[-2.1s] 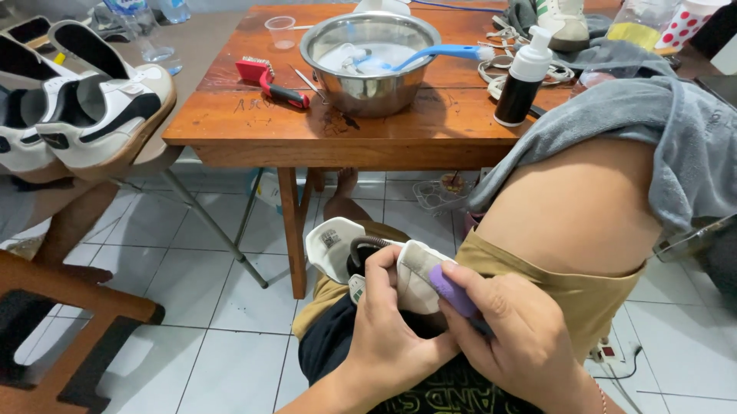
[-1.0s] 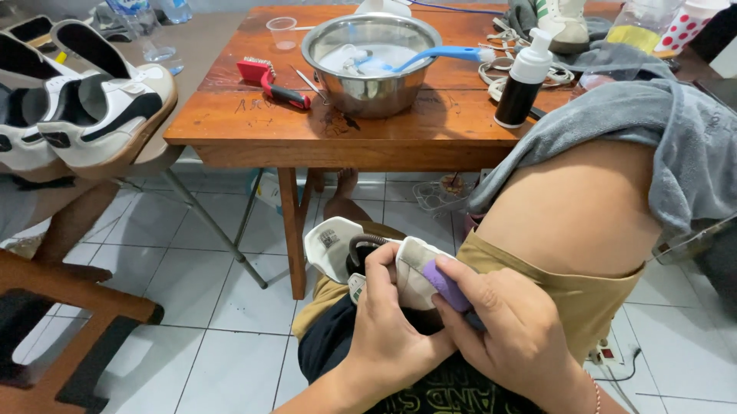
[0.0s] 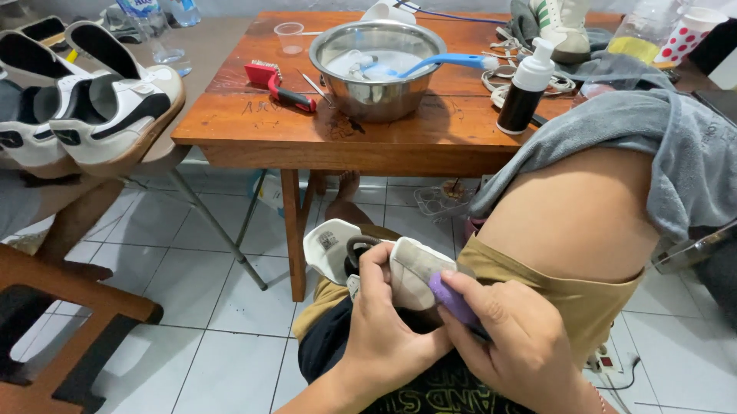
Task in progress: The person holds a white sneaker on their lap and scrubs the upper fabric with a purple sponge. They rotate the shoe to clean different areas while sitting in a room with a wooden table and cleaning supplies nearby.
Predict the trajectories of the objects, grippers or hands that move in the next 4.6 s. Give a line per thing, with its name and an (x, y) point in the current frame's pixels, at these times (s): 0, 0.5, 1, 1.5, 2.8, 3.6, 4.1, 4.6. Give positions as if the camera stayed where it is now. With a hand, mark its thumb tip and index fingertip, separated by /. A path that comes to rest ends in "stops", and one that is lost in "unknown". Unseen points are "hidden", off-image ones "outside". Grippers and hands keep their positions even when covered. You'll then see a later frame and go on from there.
white sneaker with green stripes: (389, 271) (396, 276) stops
purple sponge: (453, 298) (460, 285) (459, 289) (457, 284) (460, 284) (459, 274) (466, 283) (454, 294)
left hand: (463, 316)/(407, 254) (465, 327)/(415, 258) (466, 332)/(417, 262) (466, 330)/(417, 260) (474, 332)/(419, 259) (471, 336)/(422, 260) (469, 346)/(432, 271) (477, 347)/(434, 274)
right hand: (446, 308)/(451, 272) (452, 299)/(459, 261) (451, 299)/(460, 264) (448, 299)/(457, 260) (448, 296)/(463, 260) (446, 282)/(458, 244) (452, 295)/(461, 257) (446, 308)/(449, 267)

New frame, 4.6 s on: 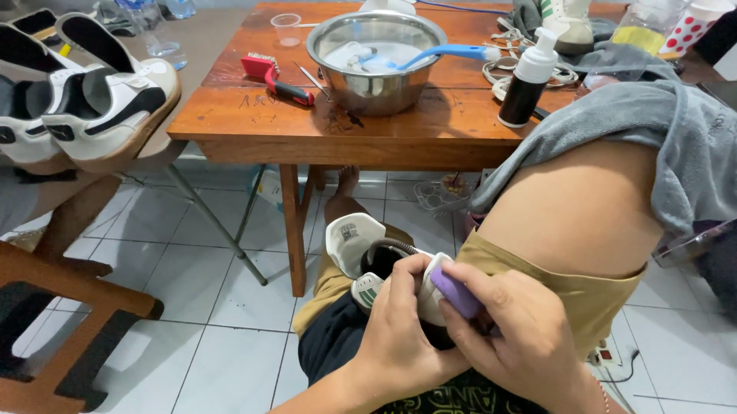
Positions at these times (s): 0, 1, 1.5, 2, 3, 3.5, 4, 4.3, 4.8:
purple sponge: (455, 290) (460, 274) (471, 269) (466, 286) (463, 273) (470, 262) (469, 287) (469, 265) (469, 272)
left hand: (478, 342)/(434, 269) (466, 344)/(437, 267) (468, 347)/(443, 271) (463, 343)/(436, 269) (462, 343)/(433, 266) (466, 349)/(444, 272) (462, 338)/(432, 263) (466, 348)/(444, 274) (464, 345)/(442, 271)
right hand: (446, 303)/(450, 262) (453, 291)/(455, 250) (461, 286)/(464, 246) (459, 301)/(462, 258) (455, 291)/(457, 248) (462, 281)/(464, 238) (460, 301)/(462, 258) (459, 283)/(462, 242) (460, 288)/(463, 246)

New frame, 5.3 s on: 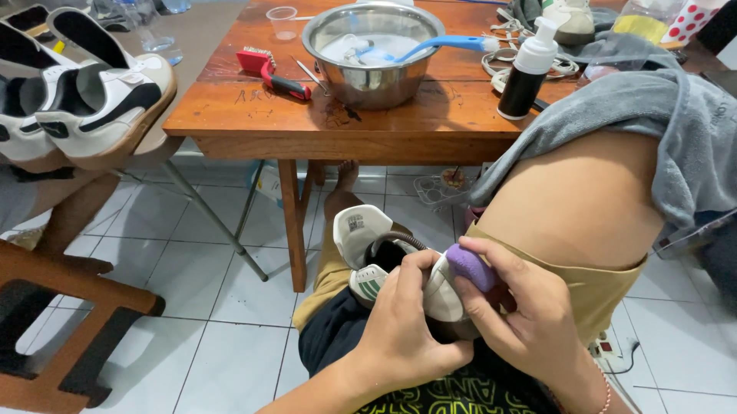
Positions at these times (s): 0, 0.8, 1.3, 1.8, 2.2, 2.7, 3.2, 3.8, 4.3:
purple sponge: (470, 267) (470, 262) (468, 266) (467, 290) (490, 277) (484, 284) (480, 260) (480, 267) (474, 261)
right hand: (463, 283)/(467, 244) (462, 280)/(467, 239) (460, 284)/(464, 240) (462, 306)/(465, 259) (481, 289)/(487, 248) (476, 297)/(480, 252) (474, 276)/(474, 236) (471, 281)/(475, 241) (468, 279)/(469, 237)

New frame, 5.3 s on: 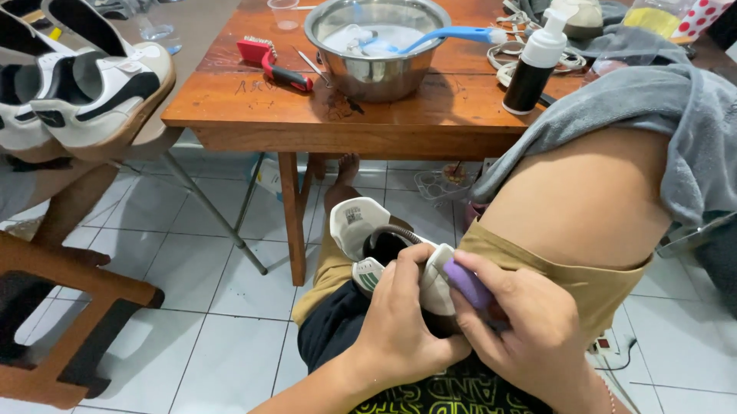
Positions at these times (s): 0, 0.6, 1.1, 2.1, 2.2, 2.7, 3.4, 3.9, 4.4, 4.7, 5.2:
white sneaker with green stripes: (403, 261) (409, 266) (408, 261) (418, 267) (422, 268) (414, 262) (404, 256) (411, 265) (431, 269) (446, 269) (455, 268)
purple sponge: (468, 283) (463, 261) (465, 287) (483, 290) (470, 267) (469, 261) (454, 268) (470, 277) outside outside (731, 181)
left hand: (465, 332)/(438, 257) (462, 341)/(445, 275) (471, 341)/(450, 281) (471, 345)/(434, 277) (477, 347)/(436, 279) (460, 336)/(427, 278) (448, 324)/(420, 269) (446, 338)/(424, 281) (464, 347)/(444, 284) (478, 346)/(458, 288) (490, 343)/(471, 283)
right hand: (457, 294)/(461, 251) (452, 275)/(457, 235) (453, 298)/(460, 256) (479, 303)/(469, 263) (470, 285)/(459, 247) (468, 284)/(459, 244) (455, 286)/(450, 247) (464, 295)/(464, 255) (707, 274)/(710, 271) outside (729, 187)/outside

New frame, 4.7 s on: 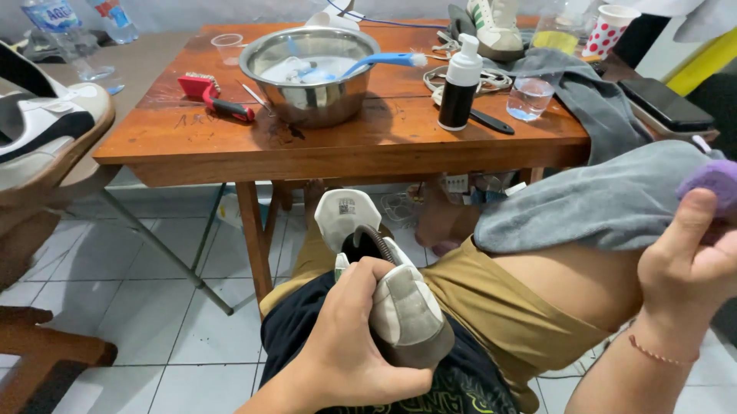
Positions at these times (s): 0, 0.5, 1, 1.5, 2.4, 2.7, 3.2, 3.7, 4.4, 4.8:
white sneaker with green stripes: (388, 278) (398, 277) (410, 278) (407, 278) (411, 272) (387, 267) (352, 279) (350, 312) (371, 330) (372, 333)
purple sponge: (709, 187) (646, 169) (587, 205) (577, 202) (501, 231) (441, 245) (473, 240) (431, 348) (439, 376) (442, 378)
left hand: (426, 357)/(401, 297) (439, 352)/(415, 291) (446, 356)/(428, 287) (447, 357)/(425, 290) (437, 356)/(424, 296) (428, 341)/(404, 283) (404, 346)/(366, 290) (397, 402)/(372, 324) outside/(395, 352) outside/(392, 349)
right hand: (706, 201)/(705, 195) (646, 175)/(662, 154) (588, 210)/(598, 184) (577, 207)/(585, 180) (507, 236)/(506, 213) (450, 250)/(447, 222) (475, 250)/(479, 220) (431, 373)/(427, 313) (439, 389)/(435, 340) (442, 391)/(438, 348)

